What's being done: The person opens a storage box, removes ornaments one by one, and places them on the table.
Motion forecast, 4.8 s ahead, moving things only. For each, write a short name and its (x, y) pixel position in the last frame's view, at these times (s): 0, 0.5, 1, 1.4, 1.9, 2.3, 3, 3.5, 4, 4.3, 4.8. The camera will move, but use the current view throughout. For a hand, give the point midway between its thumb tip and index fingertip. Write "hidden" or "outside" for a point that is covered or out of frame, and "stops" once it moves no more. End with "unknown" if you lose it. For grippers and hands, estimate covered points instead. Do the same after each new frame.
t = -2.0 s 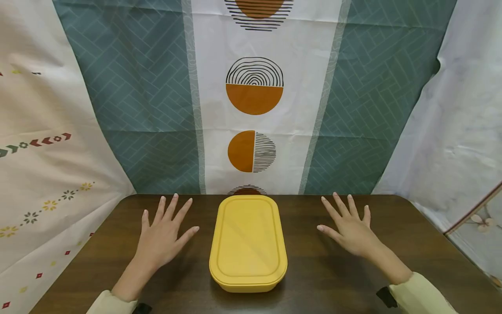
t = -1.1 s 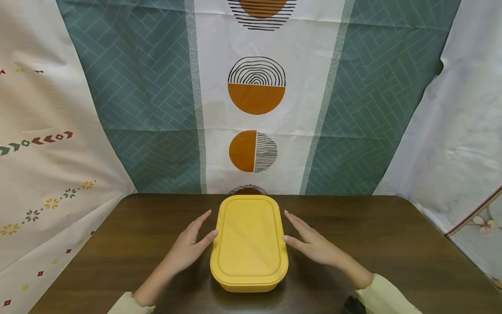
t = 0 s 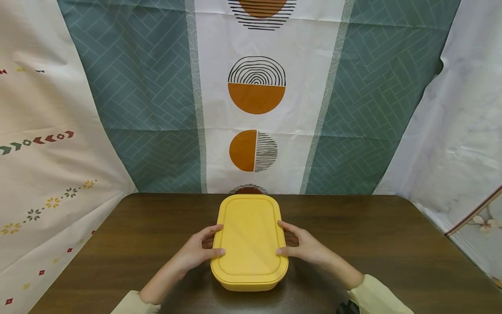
yellow plastic lid: (249, 236) (249, 236) (249, 233) (248, 230) (234, 232) (206, 236) (160, 248) (152, 255) (152, 264) (157, 260) (163, 252)
left hand: (222, 238) (222, 239) (221, 238) (218, 235) (202, 238) (173, 242) (127, 254) (120, 260) unknown
right hand: (275, 236) (274, 236) (274, 235) (275, 232) (262, 230) (236, 231) (184, 256) (169, 277) (168, 288) (173, 287) (177, 295)

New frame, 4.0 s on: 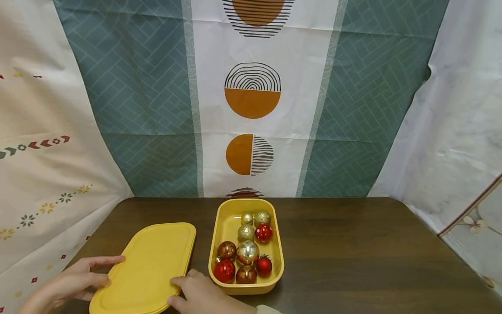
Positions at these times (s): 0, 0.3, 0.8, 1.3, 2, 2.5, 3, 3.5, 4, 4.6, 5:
yellow plastic lid: (149, 268) (154, 264) (160, 256) stops
large shiny gold ball ornament: (248, 253) (248, 253) (248, 253) (248, 253) (248, 253) (248, 253) (247, 252) (247, 252) (248, 251) (273, 227) (319, 216)
right hand: (164, 293) (169, 291) (174, 299) (177, 301) (223, 259) (242, 245) (239, 247) (240, 250) (242, 249) (273, 225) (321, 215)

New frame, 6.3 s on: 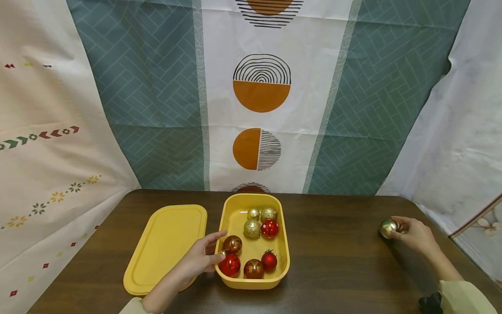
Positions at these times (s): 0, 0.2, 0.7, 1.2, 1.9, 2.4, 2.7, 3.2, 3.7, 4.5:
shiny copper ball ornament: (253, 269) (253, 269) (253, 269) (253, 269) (253, 269) (253, 269) (253, 269) (253, 269) (258, 255) (309, 220)
right hand: (389, 227) (389, 227) (386, 222) (344, 215) (275, 235) (252, 259) (249, 267) (249, 271) (255, 255) (310, 221)

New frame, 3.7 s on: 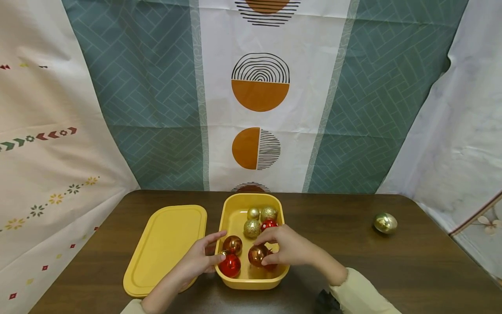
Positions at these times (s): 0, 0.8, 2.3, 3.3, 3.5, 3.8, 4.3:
shiny copper ball ornament: (258, 255) (309, 220) (361, 229) (363, 227) (363, 227) (364, 222) (368, 223)
right hand: (256, 255) (310, 220) (361, 229) (365, 228) (365, 227) (359, 221) (318, 220)

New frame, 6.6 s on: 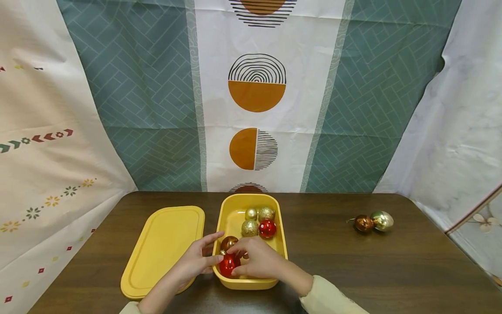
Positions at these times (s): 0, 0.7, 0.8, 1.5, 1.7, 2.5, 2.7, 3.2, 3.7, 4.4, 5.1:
shiny red ball ornament: (230, 265) (268, 244) (272, 243) (317, 230) (328, 228) (349, 224) (349, 225) (350, 226) (336, 217) stops
right hand: (227, 265) (266, 245) (271, 244) (315, 234) (327, 231) (348, 227) (349, 227) (349, 228) (346, 224) (299, 226) (247, 240)

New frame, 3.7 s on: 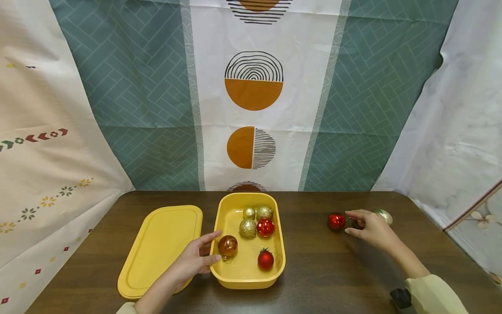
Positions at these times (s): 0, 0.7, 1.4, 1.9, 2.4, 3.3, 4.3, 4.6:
shiny copper ball ornament: (227, 246) (227, 246) (227, 246) (227, 246) (227, 246) (252, 233) (339, 226) (355, 228)
right hand: (344, 223) (297, 225) (244, 240) (227, 242) (224, 244) (250, 234) (341, 227) (358, 229)

